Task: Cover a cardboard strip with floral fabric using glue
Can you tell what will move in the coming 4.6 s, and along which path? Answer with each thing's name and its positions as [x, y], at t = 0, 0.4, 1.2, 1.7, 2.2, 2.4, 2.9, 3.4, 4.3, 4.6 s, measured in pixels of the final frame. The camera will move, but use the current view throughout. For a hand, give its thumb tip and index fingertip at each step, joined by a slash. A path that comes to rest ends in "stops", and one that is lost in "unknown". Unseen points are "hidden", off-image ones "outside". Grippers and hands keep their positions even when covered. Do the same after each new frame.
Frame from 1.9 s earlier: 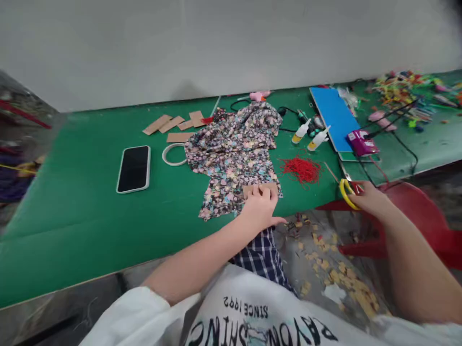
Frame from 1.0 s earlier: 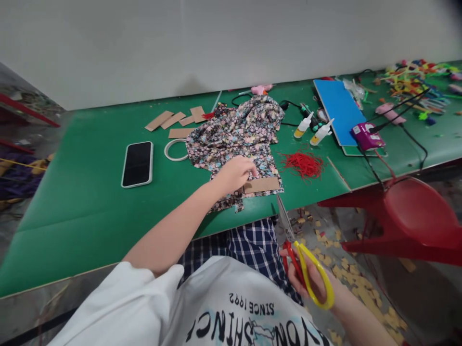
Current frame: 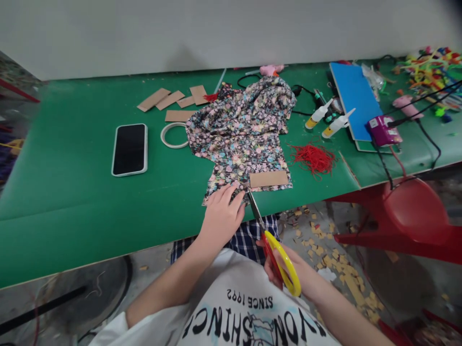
scissors with yellow and red handles: [271, 242] [269, 239] [265, 240] [265, 240] [265, 241] [264, 241] [263, 239] [266, 241] [256, 228] [256, 226]
right hand: [272, 246]/[257, 243] [268, 239]/[254, 240] [263, 242]/[250, 240] [263, 241]/[251, 241] [263, 241]/[251, 241] [261, 241]/[251, 240] [260, 243]/[251, 244] [268, 246]/[251, 244] [251, 229]/[242, 231] [251, 227]/[242, 230]

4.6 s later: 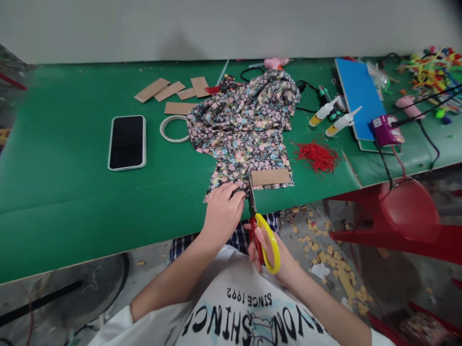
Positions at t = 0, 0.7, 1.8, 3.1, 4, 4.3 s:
right hand: [255, 225]/[244, 228] [256, 224]/[244, 228] [255, 224]/[245, 229] [260, 227]/[245, 232] [264, 218]/[246, 228] [264, 219]/[248, 229]

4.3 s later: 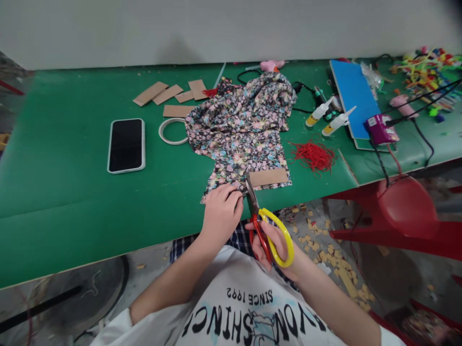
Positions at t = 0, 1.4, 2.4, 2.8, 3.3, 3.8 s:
right hand: [263, 218]/[247, 228] [262, 210]/[245, 221] stops

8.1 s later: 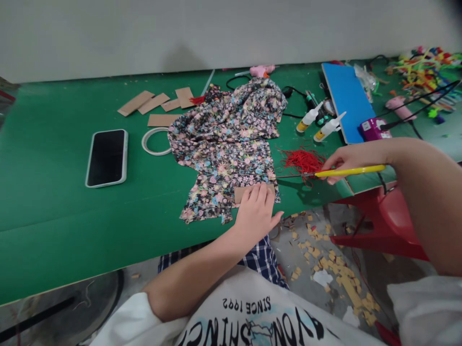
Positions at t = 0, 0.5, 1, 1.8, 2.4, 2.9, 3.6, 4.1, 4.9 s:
scissors with yellow and red handles: [328, 173] [329, 173] [329, 173] [327, 175] [325, 179] [324, 179] [327, 178] [326, 180] [325, 182]
right hand: [326, 180]/[325, 181] [331, 180]/[327, 178] [329, 181]/[325, 182] [326, 181]/[330, 176] [326, 184]/[331, 174] [328, 184]/[336, 175] [327, 195]/[328, 177] [328, 198]/[323, 175] [328, 200]/[321, 177]

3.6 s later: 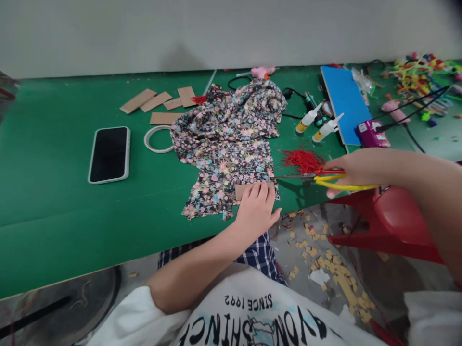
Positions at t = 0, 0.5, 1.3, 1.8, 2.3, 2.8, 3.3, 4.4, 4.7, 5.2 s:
scissors with yellow and red handles: [325, 177] [324, 179] [324, 181] [321, 181] [321, 179] [320, 178] [320, 177] [318, 181] stops
right hand: [325, 192]/[326, 176] [326, 195]/[321, 174] [327, 197]/[320, 176] [320, 195]/[316, 176] [316, 188]/[315, 175] [317, 188]/[317, 175] [319, 183]/[320, 171] [324, 202]/[315, 174] [324, 200]/[317, 174] [319, 200]/[312, 173]

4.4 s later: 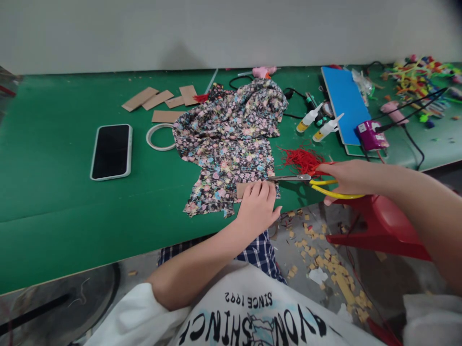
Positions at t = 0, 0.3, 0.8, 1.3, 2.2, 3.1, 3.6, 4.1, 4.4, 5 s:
right hand: [324, 200]/[316, 173] [324, 198]/[317, 173] [319, 198]/[312, 172] [313, 192]/[310, 174] [313, 183]/[311, 174] [312, 186]/[314, 173] [312, 184]/[316, 174] [315, 199]/[311, 177] [315, 196]/[313, 177] [313, 194]/[311, 174]

